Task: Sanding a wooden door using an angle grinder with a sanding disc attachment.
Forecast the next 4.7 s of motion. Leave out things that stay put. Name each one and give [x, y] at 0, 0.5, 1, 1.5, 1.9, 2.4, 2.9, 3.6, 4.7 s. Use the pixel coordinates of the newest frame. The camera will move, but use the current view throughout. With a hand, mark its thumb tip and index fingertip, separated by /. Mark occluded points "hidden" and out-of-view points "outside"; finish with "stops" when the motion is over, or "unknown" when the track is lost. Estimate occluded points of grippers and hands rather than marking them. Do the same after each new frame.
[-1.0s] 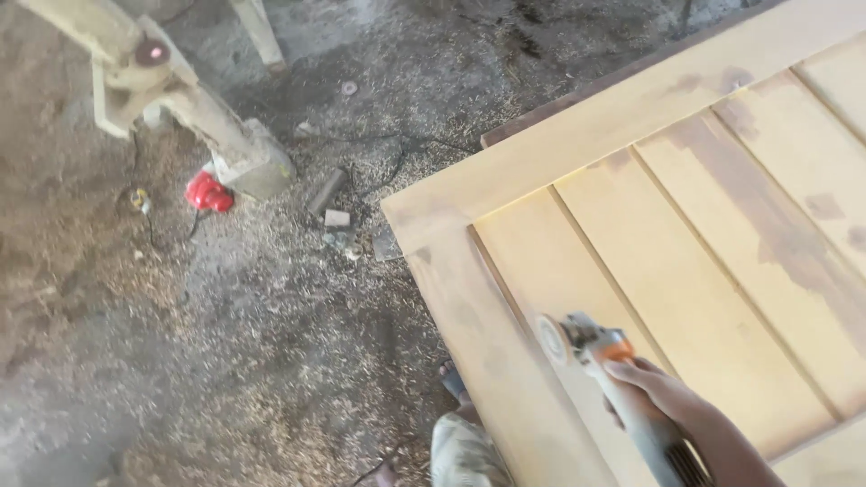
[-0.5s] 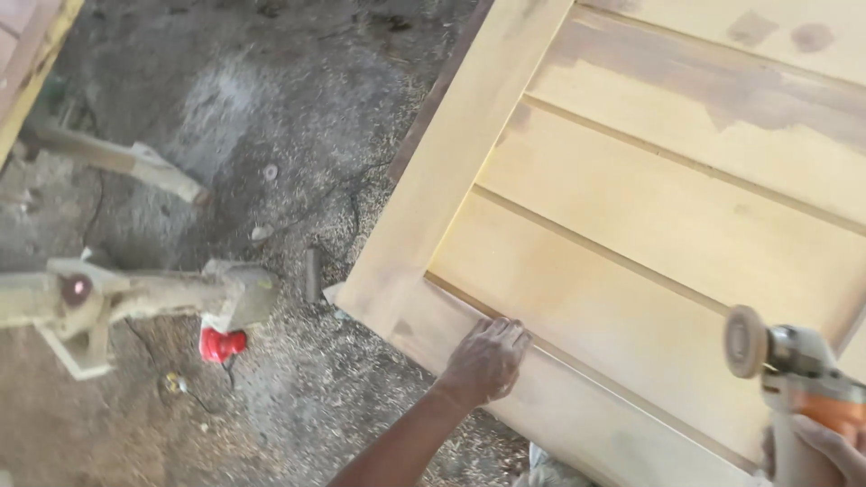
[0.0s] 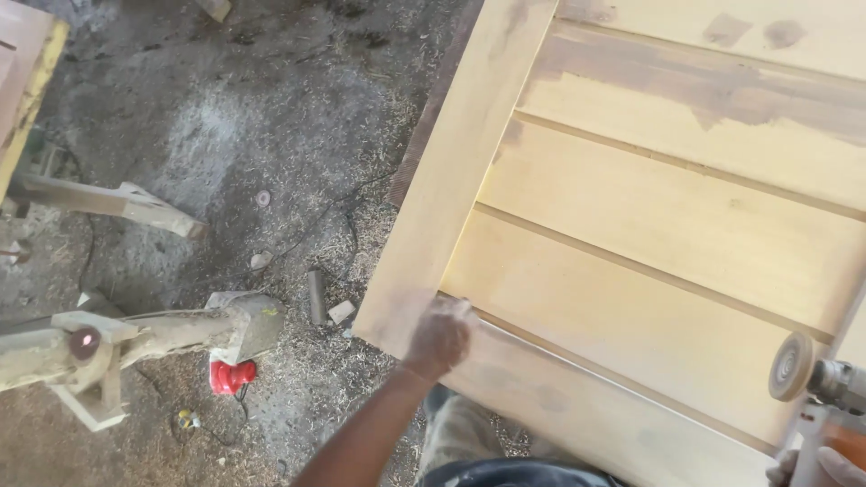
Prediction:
orange and grey angle grinder: [842, 419] outside [545, 361] [551, 345] [711, 427] [753, 332] [646, 346] [754, 377] hidden
left hand: [466, 326]/[465, 329] [512, 354]/[523, 306] [440, 329]/[447, 277] [459, 309]/[461, 261] [541, 332]/[556, 290] [601, 404]/[609, 364] [523, 379]/[485, 336] [501, 317]/[507, 264] [393, 254]/[405, 254]
right hand: [832, 447]/[809, 453] outside [518, 374]/[559, 376] [525, 356]/[567, 357] [663, 430]/[716, 447] [754, 326]/[725, 315] [642, 349]/[625, 353] [749, 382]/[710, 369] unknown

